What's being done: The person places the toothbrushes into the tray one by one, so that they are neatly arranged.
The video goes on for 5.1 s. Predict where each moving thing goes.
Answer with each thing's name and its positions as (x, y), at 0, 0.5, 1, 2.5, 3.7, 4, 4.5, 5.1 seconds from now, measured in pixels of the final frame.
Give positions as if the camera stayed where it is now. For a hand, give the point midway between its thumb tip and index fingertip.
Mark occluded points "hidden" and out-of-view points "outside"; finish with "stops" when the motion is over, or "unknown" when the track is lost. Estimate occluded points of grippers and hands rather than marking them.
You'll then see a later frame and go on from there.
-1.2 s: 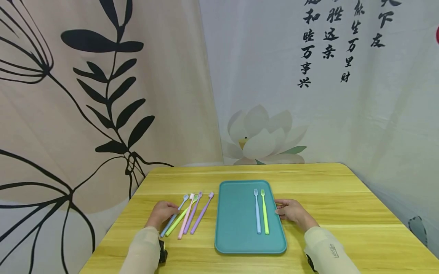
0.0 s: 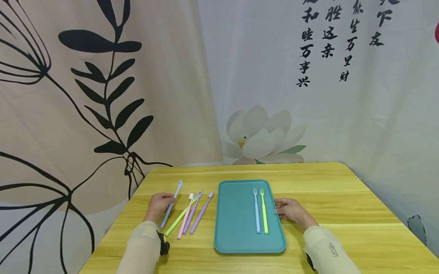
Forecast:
light blue toothbrush: (171, 205) (178, 198) (187, 195) (218, 194) (241, 204) (245, 206) (249, 208) (250, 212)
left hand: (170, 198) (178, 191) (187, 189) (217, 188) (239, 197) (243, 200) (247, 203) (247, 207)

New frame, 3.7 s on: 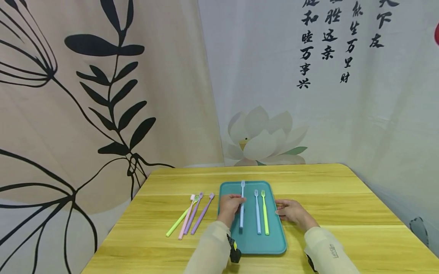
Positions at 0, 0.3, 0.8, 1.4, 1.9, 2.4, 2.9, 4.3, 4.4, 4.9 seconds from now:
light blue toothbrush: (242, 205) (246, 207) (250, 209) stops
left hand: (240, 198) (244, 201) (247, 203) (247, 207) (245, 207) (245, 206) (243, 204) (224, 191) (222, 190) (210, 189)

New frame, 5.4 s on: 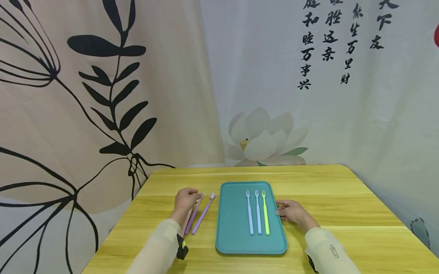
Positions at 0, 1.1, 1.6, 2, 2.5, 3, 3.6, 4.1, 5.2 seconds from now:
pink toothbrush: (187, 218) (187, 218) (187, 218) (187, 218) (188, 217) (189, 218) (186, 212) (190, 204) (220, 196)
left hand: (196, 193) (183, 211) (183, 213) (184, 215) (184, 215) (184, 218) (181, 213) (186, 205) (217, 197)

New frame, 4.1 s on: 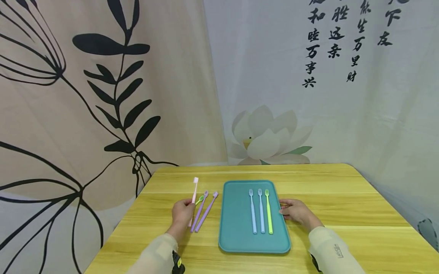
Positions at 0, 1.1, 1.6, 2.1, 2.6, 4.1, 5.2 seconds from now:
pink toothbrush: (193, 202) (223, 195) (233, 197) (240, 201) (243, 206) (246, 213) (246, 212)
left hand: (189, 203) (220, 196) (230, 198) (237, 201) (239, 206) (242, 212) (229, 195)

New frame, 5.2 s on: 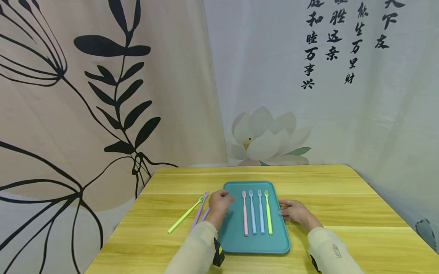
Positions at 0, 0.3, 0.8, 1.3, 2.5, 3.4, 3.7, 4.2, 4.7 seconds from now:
left hand: (228, 195) (221, 192) (209, 188) (198, 188) (183, 197) (183, 210) (183, 212) stops

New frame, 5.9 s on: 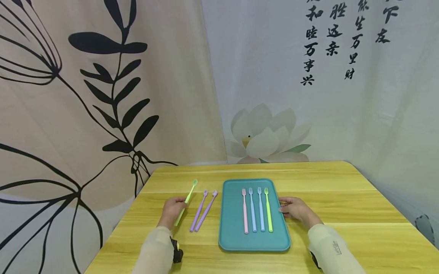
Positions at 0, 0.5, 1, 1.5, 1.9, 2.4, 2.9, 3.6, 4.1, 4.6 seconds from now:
lime green toothbrush: (187, 202) (190, 197) (199, 192) (209, 190) (217, 190) (223, 192) (229, 194) (236, 202) (238, 207) (238, 210)
left hand: (183, 200) (187, 195) (197, 189) (207, 188) (214, 188) (221, 190) (227, 192) (234, 200) (235, 204) (234, 208)

